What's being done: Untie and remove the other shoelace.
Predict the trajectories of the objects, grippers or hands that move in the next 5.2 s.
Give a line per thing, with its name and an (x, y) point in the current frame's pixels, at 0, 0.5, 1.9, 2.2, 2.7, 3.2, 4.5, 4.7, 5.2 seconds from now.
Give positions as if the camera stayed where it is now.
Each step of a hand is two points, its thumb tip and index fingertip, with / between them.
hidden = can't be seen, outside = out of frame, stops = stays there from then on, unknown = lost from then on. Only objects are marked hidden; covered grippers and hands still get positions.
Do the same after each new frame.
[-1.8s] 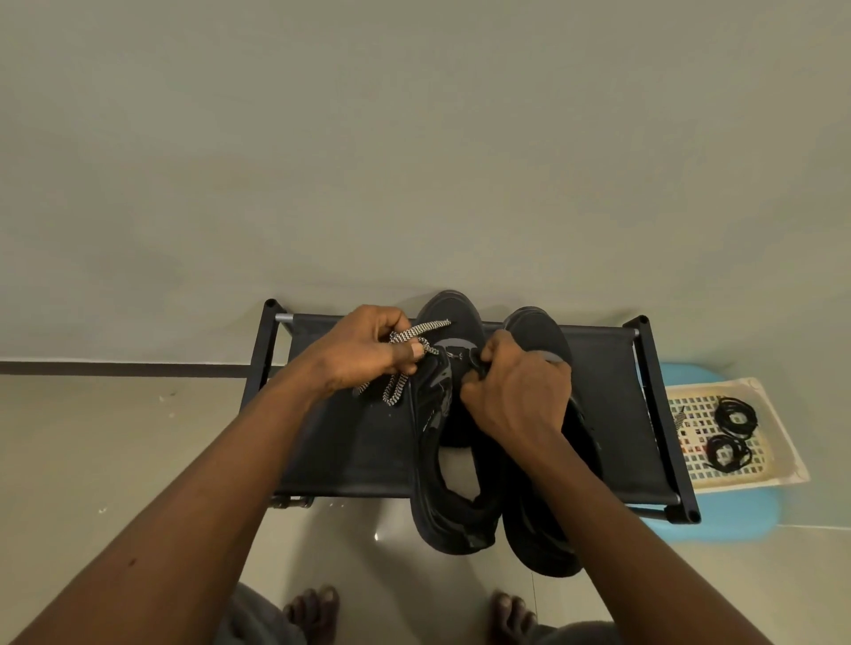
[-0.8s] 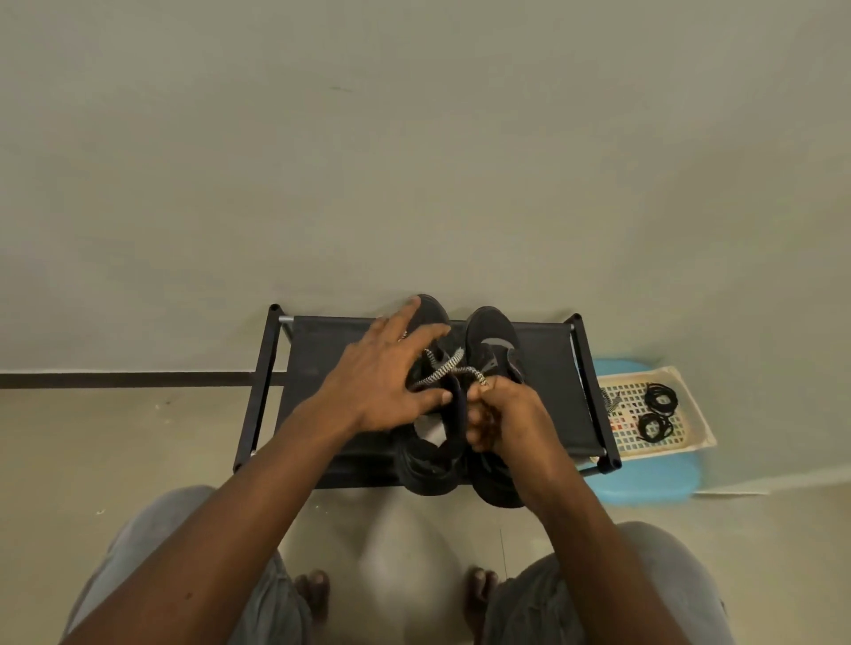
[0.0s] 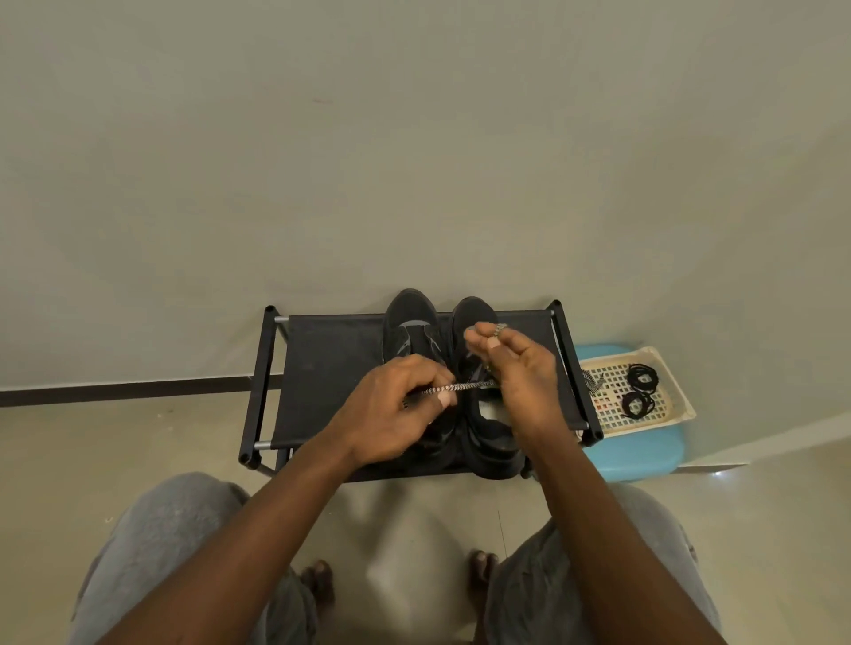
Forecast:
black-and-white striped shoelace: (459, 387) (410, 324) (458, 319) (476, 311) (437, 328) (468, 295) (437, 324) stops
left hand: (448, 395)/(452, 400) (389, 315)/(398, 322) (419, 333)/(416, 344) (449, 347)/(445, 356) (407, 309)/(413, 315) (446, 351)/(445, 362) (436, 334)/(430, 317) (430, 323)/(421, 301) (435, 329)/(437, 306)
right hand: (491, 342)/(478, 329) (434, 321)/(431, 352) (462, 299)/(439, 288) (486, 301)/(472, 285) (440, 308)/(423, 326) (471, 301)/(452, 300) (443, 321)/(417, 315) (442, 321)/(422, 308) (437, 333)/(427, 323)

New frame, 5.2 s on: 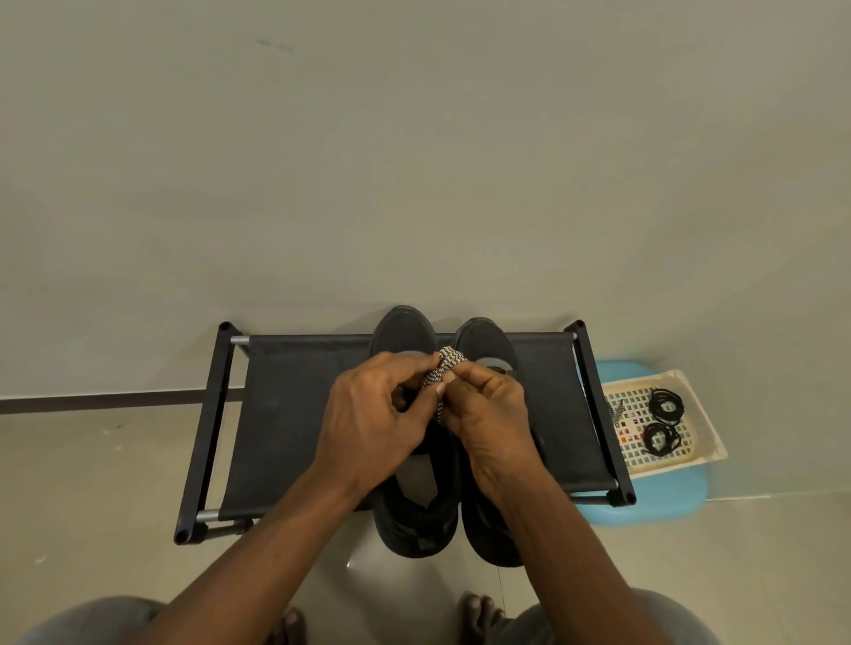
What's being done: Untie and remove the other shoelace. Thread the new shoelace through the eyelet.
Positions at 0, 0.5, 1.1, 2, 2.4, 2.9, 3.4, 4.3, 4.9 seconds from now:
black-and-white striped shoelace: (445, 367) (435, 359) (488, 428) (631, 450) stops
black shoelace: (661, 439) (661, 439) (661, 439) (661, 439) (669, 439) (665, 434) (743, 427) (543, 363) (535, 349)
left hand: (438, 382)/(442, 350) (424, 369)/(421, 359) (470, 391)/(470, 381) (488, 436)/(470, 405) (484, 417)/(465, 400) (483, 420)/(472, 402) (489, 419)/(466, 408) (482, 351)/(495, 373) (452, 338)/(459, 328)
right hand: (440, 382)/(427, 368) (436, 367)/(457, 366) (482, 394)/(478, 374) (635, 449)/(644, 456) (672, 438)/(668, 444) (650, 440)/(658, 441) (708, 425)/(701, 431) (561, 348)/(542, 356) (567, 345)/(556, 366)

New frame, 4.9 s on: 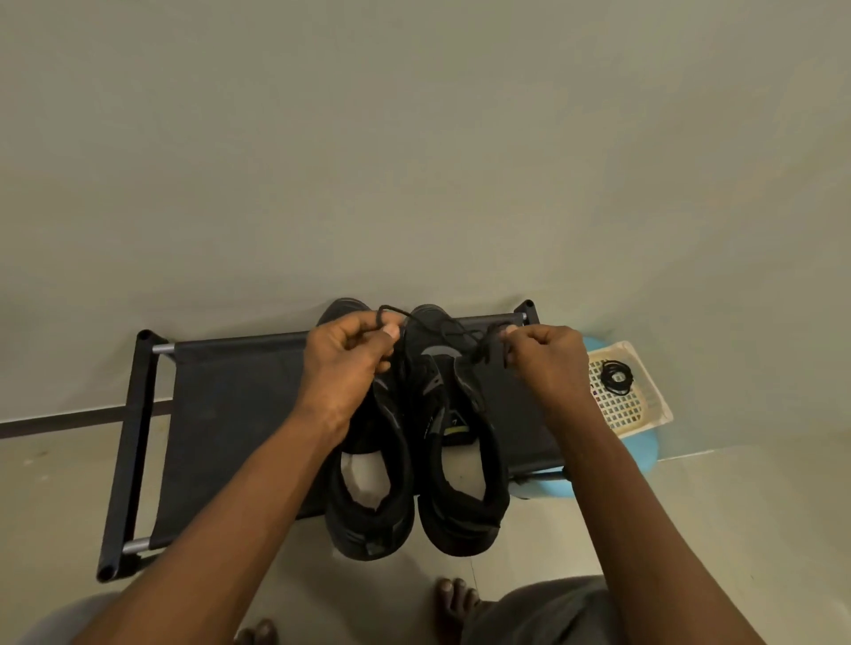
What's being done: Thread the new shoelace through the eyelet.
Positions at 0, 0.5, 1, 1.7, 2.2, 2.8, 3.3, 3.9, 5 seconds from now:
black shoelace: (459, 338) (439, 327) (470, 338) (484, 336) (482, 338) (461, 334) (463, 338) (474, 338) (477, 331)
left hand: (391, 329)/(397, 318) (410, 346)/(404, 341) (414, 355)/(404, 357) (427, 359)/(420, 359) (423, 360)/(417, 358) (449, 359)/(454, 341) (443, 355)/(451, 350) (446, 363)/(455, 357) (446, 361)/(455, 355)
right hand: (510, 327)/(500, 349) (460, 346)/(452, 346) (435, 365)/(437, 378) (447, 372)/(437, 363) (439, 362)/(434, 360) (455, 359)/(461, 364) (453, 383)/(466, 366) (482, 378)/(467, 375) (473, 366)/(470, 370)

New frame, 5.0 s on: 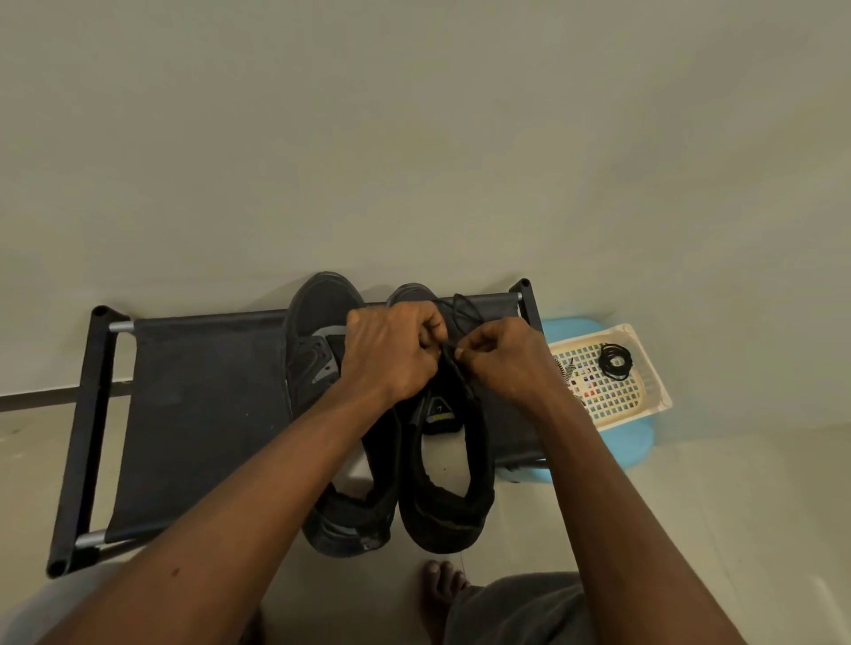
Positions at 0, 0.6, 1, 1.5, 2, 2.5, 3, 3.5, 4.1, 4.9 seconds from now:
black shoelace: (461, 314) (463, 314) (461, 313) (460, 311) (486, 333) (497, 340) (500, 338) (421, 244) (450, 291) (422, 372)
left hand: (432, 345)/(442, 338) (431, 353)/(442, 349) (432, 347)/(442, 343) (433, 345)/(441, 341) (437, 350)/(431, 303) (428, 345)/(430, 326) (451, 299)/(451, 306) (447, 141)/(442, 109) (405, 300)/(437, 289) (415, 345)/(403, 361)
right hand: (462, 351)/(458, 354) (460, 361)/(453, 354) (457, 354)/(452, 353) (452, 336)/(457, 344) (544, 307)/(537, 300) (628, 312)/(632, 308) (562, 304)/(569, 309) (524, 267)/(514, 274) (507, 268)/(512, 278) (463, 356)/(468, 368)

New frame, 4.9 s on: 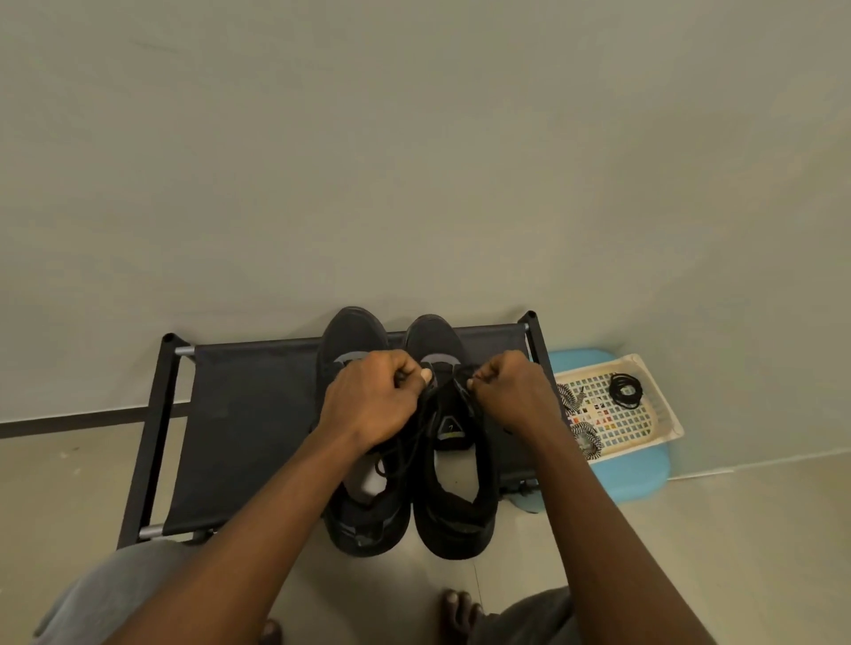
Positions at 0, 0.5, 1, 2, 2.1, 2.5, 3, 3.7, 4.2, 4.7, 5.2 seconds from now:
black shoelace: (436, 392) (466, 368) (479, 362) (449, 340) (434, 334) (429, 333) (405, 344) (397, 361) (417, 341) (424, 334) (430, 333)
left hand: (430, 367)/(419, 381) (436, 384)/(415, 355) (424, 383)/(403, 404) (436, 306)/(438, 349) (423, 309)/(420, 360) (350, 343)/(320, 372) (404, 327)/(415, 328) (405, 321)/(412, 327) (405, 327)/(412, 321) (421, 336)/(420, 332) (418, 344)/(434, 325)
right hand: (473, 379)/(478, 390) (502, 352)/(504, 361) (592, 322)/(587, 321) (423, 347)/(415, 338) (432, 338)/(426, 347) (486, 316)/(483, 304) (396, 364)/(381, 355) (405, 359)/(396, 345) (437, 337)/(429, 327) (433, 338)/(429, 328) (434, 331)/(434, 325)

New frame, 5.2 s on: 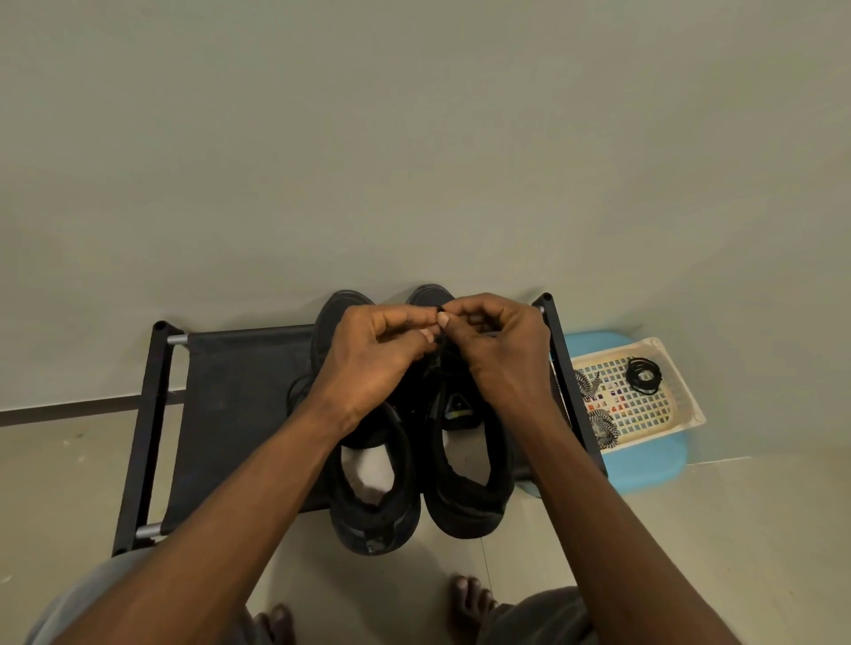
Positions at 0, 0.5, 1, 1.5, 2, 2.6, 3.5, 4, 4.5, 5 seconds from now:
black shoelace: (440, 321) (449, 308) (432, 314) (457, 289) (733, 236) hidden hidden hidden hidden (487, 119)
left hand: (427, 333)/(444, 313) (439, 319)/(453, 298) (505, 460)/(469, 391) (523, 529)/(537, 425) (504, 521)/(519, 430) (510, 517)/(513, 419) (547, 453)/(513, 411) unknown
right hand: (444, 318)/(444, 312) (454, 305)/(453, 301) (497, 257)/(496, 247) (544, 172)/(517, 175) unknown

